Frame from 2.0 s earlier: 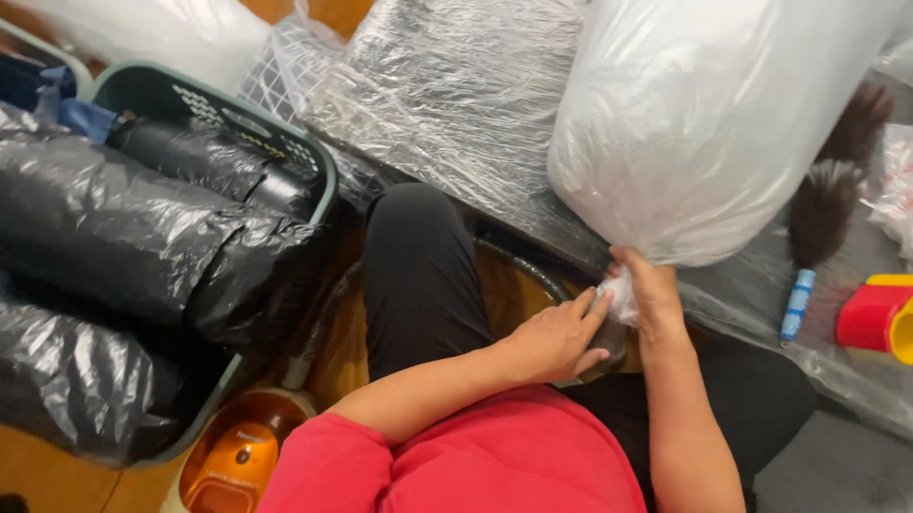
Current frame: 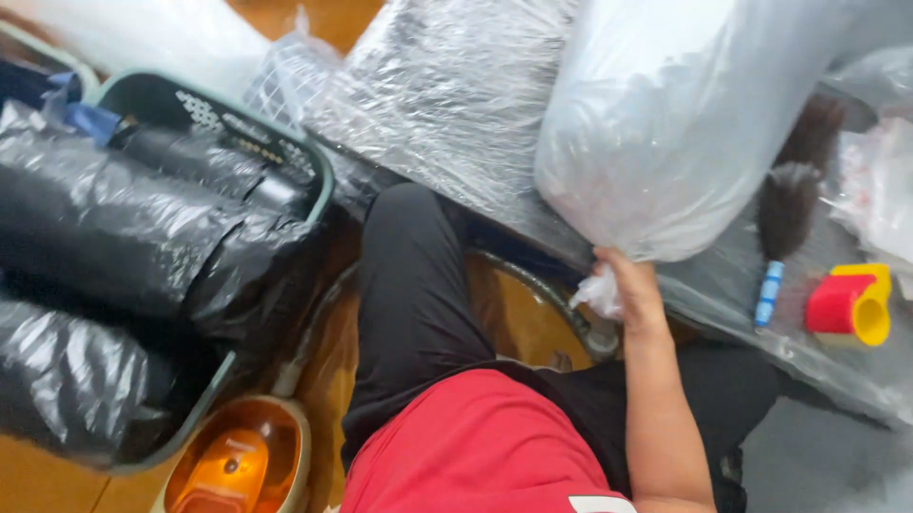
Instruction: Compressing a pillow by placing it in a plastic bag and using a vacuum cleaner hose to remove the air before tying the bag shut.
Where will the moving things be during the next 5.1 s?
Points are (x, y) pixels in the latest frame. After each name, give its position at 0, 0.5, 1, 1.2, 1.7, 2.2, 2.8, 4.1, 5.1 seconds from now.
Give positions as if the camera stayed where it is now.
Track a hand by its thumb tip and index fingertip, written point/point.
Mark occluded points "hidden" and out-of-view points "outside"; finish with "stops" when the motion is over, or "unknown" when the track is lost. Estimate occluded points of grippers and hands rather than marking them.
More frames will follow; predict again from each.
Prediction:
white pillow in clear plastic bag: (671, 114) (677, 110) (689, 109) (688, 117) (706, 117) (688, 116) (684, 116) (678, 122) (677, 149)
dark ribbed vacuum hose: (531, 278) (537, 276) (564, 267) (573, 259) (581, 261) (577, 257) (576, 261) (588, 265) hidden
right hand: (596, 247)/(601, 250) (600, 246)/(605, 243) (615, 247)/(614, 247) (615, 254)/(617, 254) (612, 259)/(616, 253) (605, 267)/(606, 263) (601, 273)/(596, 272) (606, 272)/(607, 269) (597, 293)/(603, 291)

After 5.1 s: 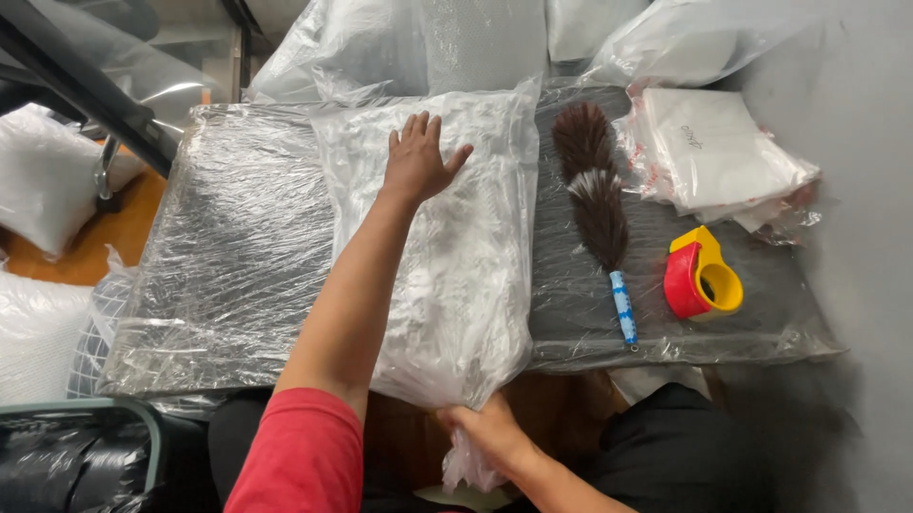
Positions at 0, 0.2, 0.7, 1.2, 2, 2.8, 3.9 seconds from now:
left hand: (470, 148)/(438, 120) (494, 135)/(455, 95) (496, 135)/(472, 119) (539, 159)/(508, 158) (384, 128)/(337, 144) (370, 138)/(341, 142) (550, 207)/(531, 198)
right hand: (443, 416)/(451, 409) (444, 417)/(452, 401) (441, 431)/(454, 401) (436, 438)/(449, 410) (441, 427)/(447, 406) (446, 421)/(454, 390) (449, 413)/(456, 395)

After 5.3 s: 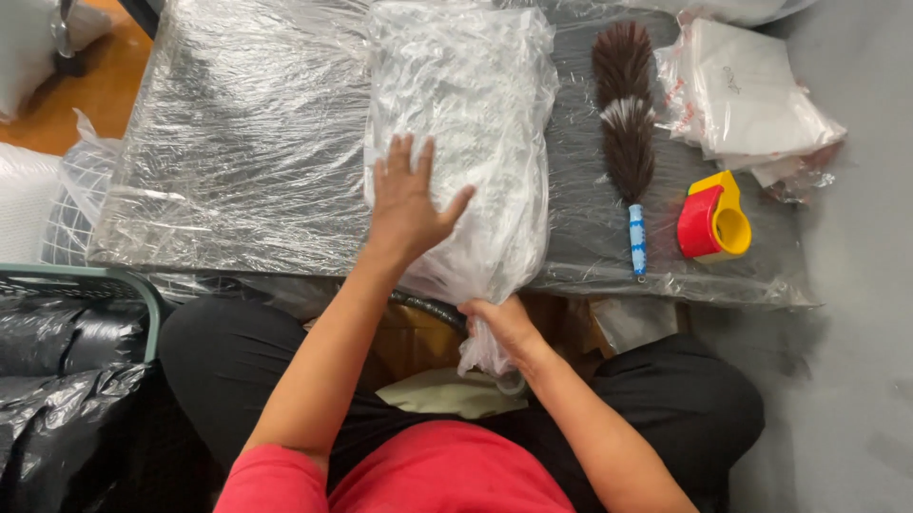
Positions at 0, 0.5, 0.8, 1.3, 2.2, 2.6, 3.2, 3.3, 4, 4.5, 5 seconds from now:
left hand: (474, 197)/(430, 146) (515, 193)/(478, 140) (514, 193)/(478, 140) (512, 192)/(480, 136) (512, 195)/(480, 139) (512, 195)/(480, 140) (512, 194)/(480, 139) (512, 194)/(480, 139) (512, 194)/(480, 139) (511, 193)/(479, 140) (567, 231)/(561, 201)
right hand: (463, 308)/(469, 305) (459, 311)/(465, 309) (459, 314)/(465, 313) (465, 322)/(472, 322) (464, 321)/(469, 324) (465, 321)/(470, 322) stops

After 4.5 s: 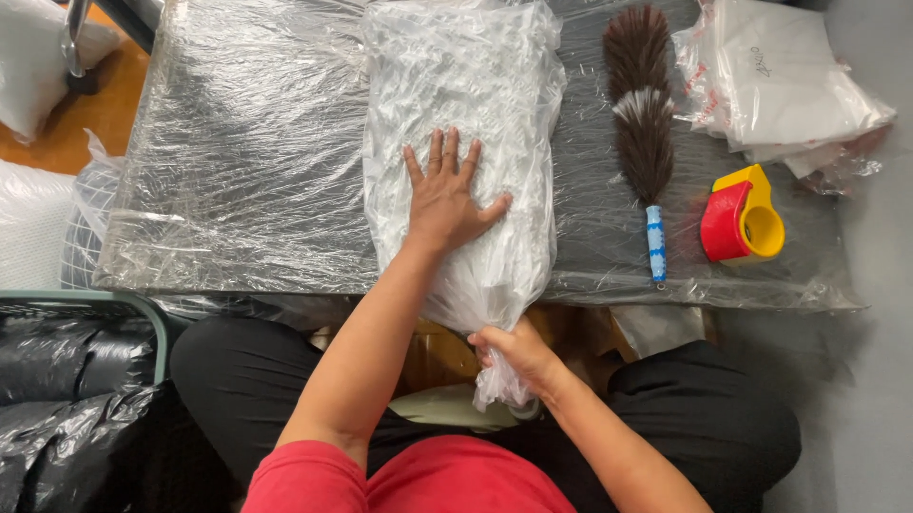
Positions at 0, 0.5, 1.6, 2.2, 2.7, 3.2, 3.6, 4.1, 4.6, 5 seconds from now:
white pillow in clear plastic bag: (462, 157) (460, 158) (471, 157) (472, 176) (474, 175) (470, 182) (467, 179) stops
left hand: (514, 201)/(478, 144) (575, 239)/(568, 206) (441, 208)/(400, 197) (437, 216)/(396, 198) (436, 217)/(394, 197) (528, 240)/(505, 183) stops

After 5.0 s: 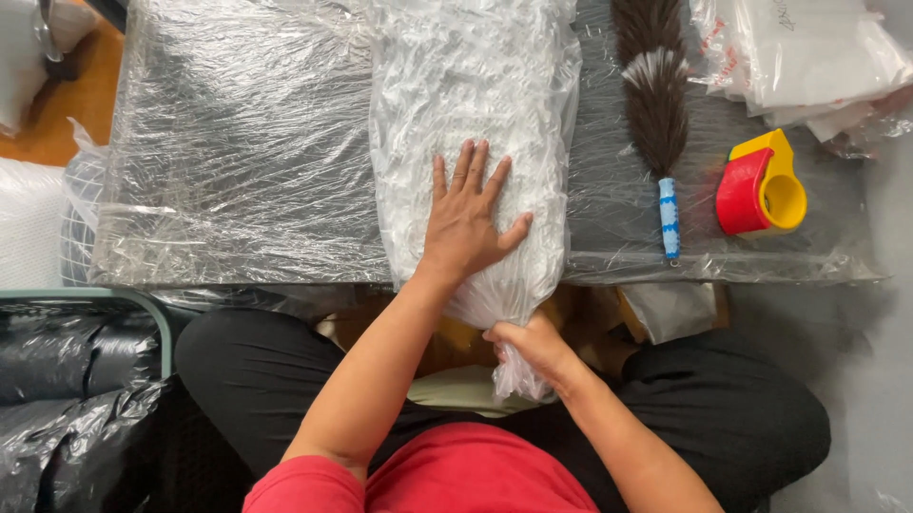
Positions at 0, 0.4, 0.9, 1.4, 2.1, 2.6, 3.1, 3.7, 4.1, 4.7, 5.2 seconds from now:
white pillow in clear plastic bag: (472, 150) (474, 143) (477, 144) (479, 149) (475, 151) (470, 153) (456, 143) (464, 131) (459, 139) (468, 141) (465, 146)
left hand: (533, 218)/(508, 159) (538, 212)/(496, 143) (489, 160)/(418, 122) (496, 27)/(449, 19) (532, 12)/outside (566, 38)/(550, 9) (587, 141)/(564, 135) (547, 134)/(537, 93) (397, 221)/(391, 242) (424, 205)/(406, 216) (418, 216)/(407, 229)
right hand: (489, 334)/(496, 333) (490, 333)/(496, 335) (488, 335)/(494, 336) (485, 339)/(490, 334) (478, 344)/(491, 311) (479, 341)/(491, 314) (485, 335)/(485, 311) (485, 321)/(491, 318) (487, 316)/(493, 314) (478, 324)/(483, 322) (473, 322)/(482, 326)

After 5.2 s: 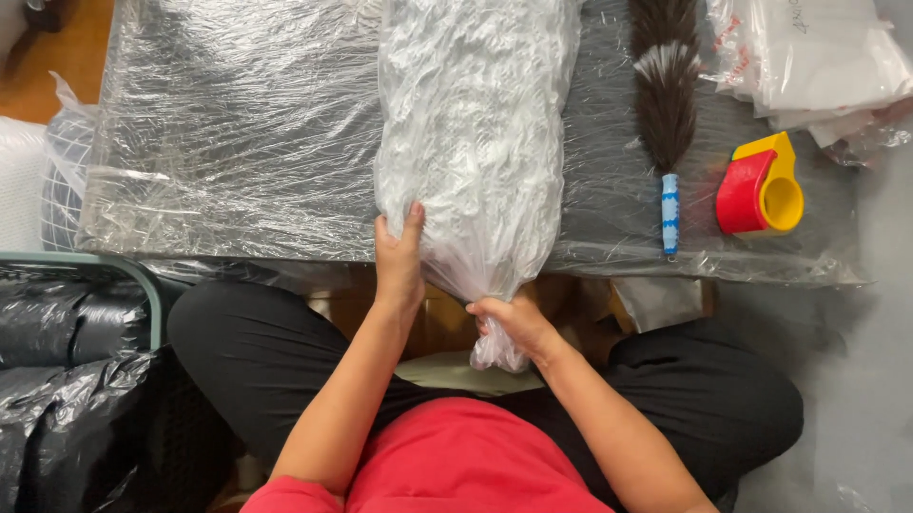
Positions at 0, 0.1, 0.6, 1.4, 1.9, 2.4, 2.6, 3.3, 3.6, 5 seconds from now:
left hand: (425, 197)/(412, 210) (422, 203)/(409, 215) (420, 221)/(408, 237) (458, 249)/(389, 193) stops

